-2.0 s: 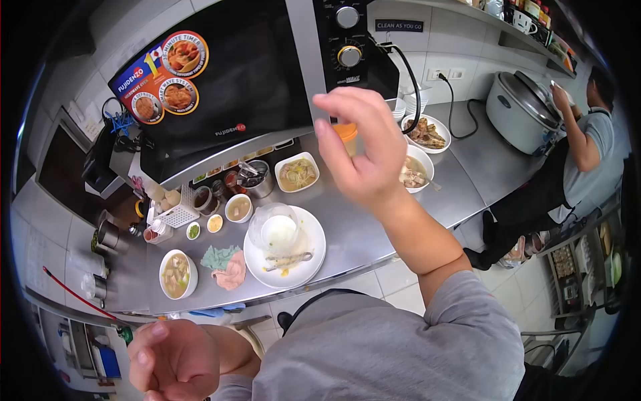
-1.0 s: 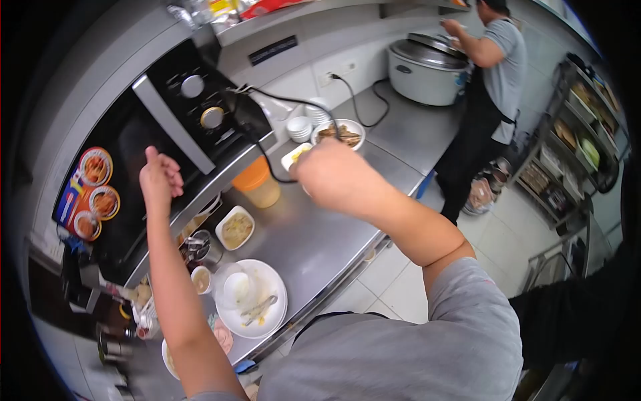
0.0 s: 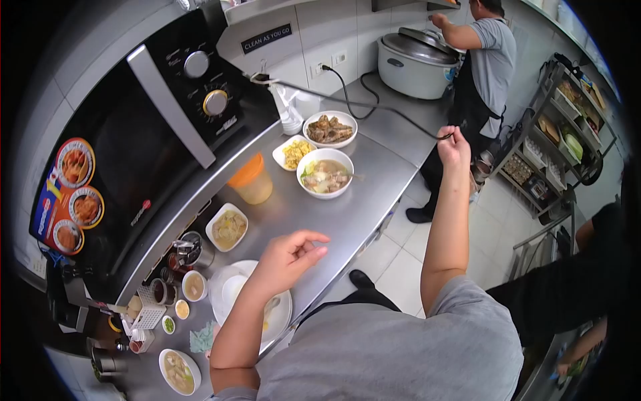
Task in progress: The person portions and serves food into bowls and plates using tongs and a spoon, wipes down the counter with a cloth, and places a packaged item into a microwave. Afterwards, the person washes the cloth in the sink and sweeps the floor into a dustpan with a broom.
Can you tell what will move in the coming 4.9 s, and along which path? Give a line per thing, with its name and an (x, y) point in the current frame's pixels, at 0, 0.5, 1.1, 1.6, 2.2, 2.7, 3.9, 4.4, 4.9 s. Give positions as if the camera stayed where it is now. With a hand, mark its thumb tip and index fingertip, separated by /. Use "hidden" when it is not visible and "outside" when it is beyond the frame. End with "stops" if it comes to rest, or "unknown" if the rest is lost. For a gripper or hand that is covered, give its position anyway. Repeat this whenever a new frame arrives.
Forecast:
black power cord with plug: (376, 107) (324, 167) (265, 117) (260, 119) (291, 83) (252, 212) hidden hidden hidden
left hand: (324, 252)/(327, 243) (331, 163)/(331, 160) (303, 174)/(303, 173) (298, 178)/(298, 177) (243, 269)/(239, 266) (243, 390)/(240, 385) (177, 396)/(176, 391) (168, 377)/(167, 374) (157, 391)/(156, 388)
right hand: (457, 128)/(453, 128) (305, 104)/(302, 109) (257, 113)/(254, 119) (257, 115)/(252, 116) (303, 84)/(297, 86) (223, 334)/(208, 325) (209, 364)/(203, 360) (193, 361)/(188, 352) (171, 379)/(172, 374)

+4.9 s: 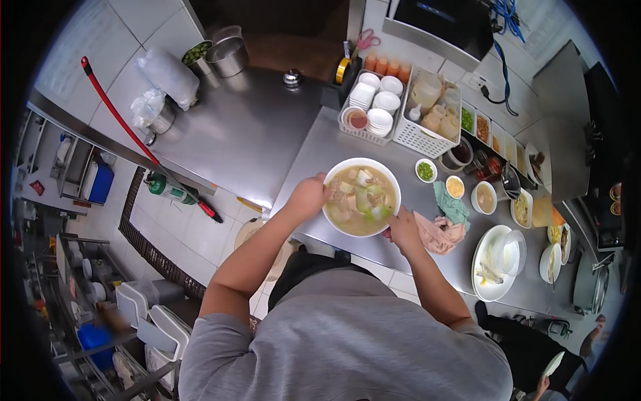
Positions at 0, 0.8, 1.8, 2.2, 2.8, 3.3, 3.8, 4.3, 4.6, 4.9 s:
large white bowl of soup: (361, 197) (250, 113) (269, 58) stops
pink and green cloths: (443, 223) (443, 223) (443, 223) (443, 223) (443, 217) (251, 229) (437, 260) (414, 226) (300, 249) (419, 244)
empty stainless steel pot: (228, 55) (228, 55) (224, 62) (209, 116) (186, 165) (208, 182) (201, 199) (205, 208) (191, 203) (168, 233)
left hand: (325, 188)/(323, 182) (218, 110)/(218, 111) (225, 73)/(215, 71) (195, 120)/(186, 119) (169, 178)/(159, 176) (189, 207)/(176, 201) (183, 223)/(170, 218) (186, 232)/(173, 226) (172, 228)/(161, 223) (160, 254)/(148, 252)
right hand: (387, 216)/(387, 210) (261, 112)/(272, 109) (298, 125)/(301, 122) (385, 193)/(397, 190) (441, 215)/(450, 214) (261, 242)/(262, 237) (432, 243)/(438, 239) (408, 213)/(419, 205) (298, 247)/(295, 233) (411, 235)/(422, 227)

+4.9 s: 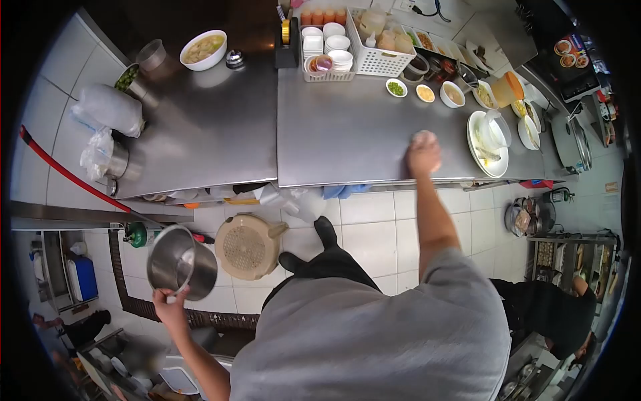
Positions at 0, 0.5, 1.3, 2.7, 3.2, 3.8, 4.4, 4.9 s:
pink and green cloths: (424, 148) (343, 148) (202, 107) (206, 258) (172, 272) (100, 283) (81, 249) (40, 288)
empty stainless steel pot: (181, 264) (202, 302) (195, 298) (166, 375) (135, 354) (103, 348) (62, 301) (63, 316)
left hand: (185, 290)/(172, 296) (205, 312)/(199, 321) (202, 303)/(199, 316) (178, 379)/(180, 385) (142, 359)/(144, 365) (104, 349)/(106, 355) (62, 304)/(63, 309) (62, 315)/(64, 320)
right hand: (413, 143)/(419, 133) (340, 144)/(349, 128) (216, 114)/(217, 103) (199, 255)/(201, 254) (170, 265)/(172, 261) (100, 275)/(102, 273) (82, 248)/(84, 244) (42, 285)/(43, 285)

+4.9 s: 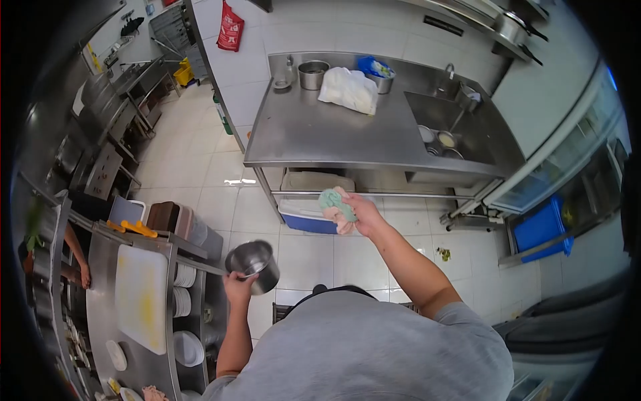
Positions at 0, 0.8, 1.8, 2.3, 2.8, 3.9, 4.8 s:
pink and green cloths: (338, 209) (267, 111) (333, 128) (422, 137) (356, 128) (439, 102) (439, 101)
empty stainless steel pot: (252, 267) (260, 166) (288, 100) stops
left hand: (257, 278)/(243, 280) (258, 185)/(247, 181) (289, 107)/(282, 104) (313, 148)/(304, 138) (376, 112)/(370, 104) (370, 99)/(365, 89) (436, 89)/(439, 95)
right hand: (343, 199)/(338, 195) (262, 123)/(262, 114) (321, 133)/(323, 125) (421, 139)/(422, 132) (353, 132)/(347, 126) (439, 104)/(438, 97) (438, 94)/(435, 95)

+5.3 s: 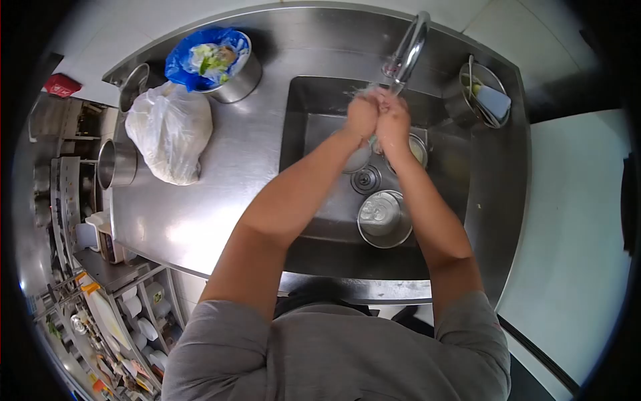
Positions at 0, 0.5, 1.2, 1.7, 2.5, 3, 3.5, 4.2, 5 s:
pink and green cloths: (378, 105) (361, 113) (376, 111) (380, 116) (362, 111) (374, 112) (375, 107) (380, 122) (360, 125)
left hand: (378, 95)/(380, 101) (348, 88)/(370, 96) (374, 116)/(366, 111) (368, 112)/(361, 98) (355, 101)/(350, 89) (359, 110)/(369, 83) (368, 123)/(355, 108) (367, 125)/(373, 104) (349, 113)/(359, 114)
right hand: (378, 100)/(383, 95) (376, 94)/(375, 91) (370, 90)/(373, 90) (379, 106)/(380, 103) (375, 108)/(378, 98) (369, 108)/(374, 100) (396, 87)/(392, 87) (410, 98)/(411, 92) (416, 75)/(413, 73)

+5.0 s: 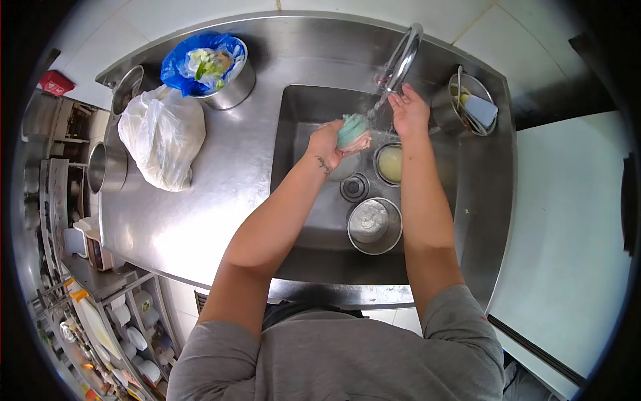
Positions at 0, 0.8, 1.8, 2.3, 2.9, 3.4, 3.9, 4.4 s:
pink and green cloths: (353, 133) (366, 142) (295, 240) (123, 309) hidden hidden hidden hidden
left hand: (342, 122)/(352, 123) (373, 140)/(368, 140) (344, 252)/(346, 248) (128, 315)/(127, 314) (142, 326)/(145, 327) (85, 261)/(86, 261) (77, 212)/(78, 211) (68, 196)/(69, 195)
right hand: (406, 86)/(404, 83) (376, 127)/(370, 125) (280, 238)/(280, 238) (173, 240)/(166, 215) (103, 240)/(100, 230) (103, 218)/(104, 213) (117, 206)/(121, 206) (91, 142)/(93, 139)

